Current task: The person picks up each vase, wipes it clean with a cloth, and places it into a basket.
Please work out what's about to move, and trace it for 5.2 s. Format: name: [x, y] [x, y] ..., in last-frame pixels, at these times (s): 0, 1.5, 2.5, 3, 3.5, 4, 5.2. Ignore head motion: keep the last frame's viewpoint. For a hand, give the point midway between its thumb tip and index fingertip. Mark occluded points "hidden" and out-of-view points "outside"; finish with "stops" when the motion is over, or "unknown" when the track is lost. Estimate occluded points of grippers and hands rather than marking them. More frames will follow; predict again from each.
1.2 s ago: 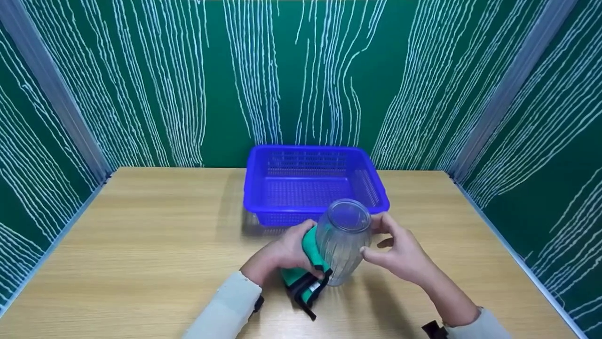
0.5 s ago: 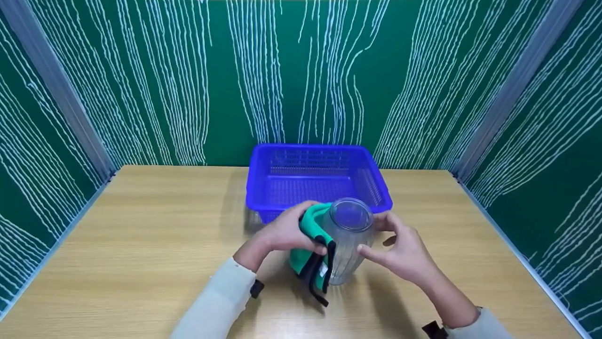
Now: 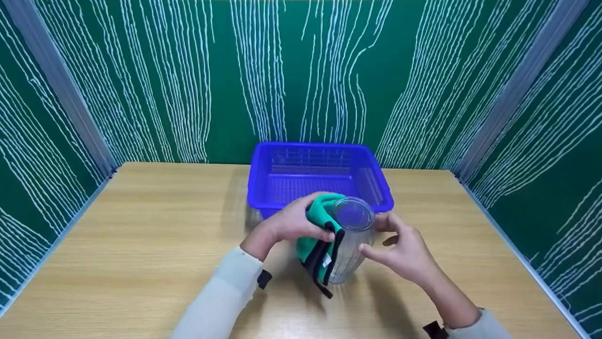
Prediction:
clear ribbed glass vase: [348, 241] [347, 241] [347, 241] [348, 239] [352, 238] [371, 217] [356, 158]
green cloth with black trim: [320, 240] [311, 264] stops
left hand: [348, 214] [343, 248] [306, 204] [308, 203] stops
right hand: [376, 232] [377, 233] [368, 230] [365, 230] [370, 227] [388, 204] [372, 142]

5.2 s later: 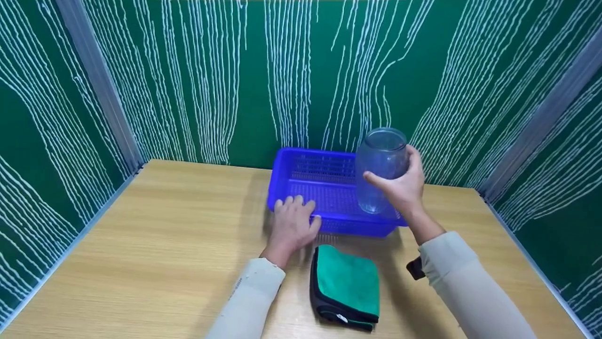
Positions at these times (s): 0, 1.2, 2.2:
clear ribbed glass vase: [380, 170] hidden [320, 186]

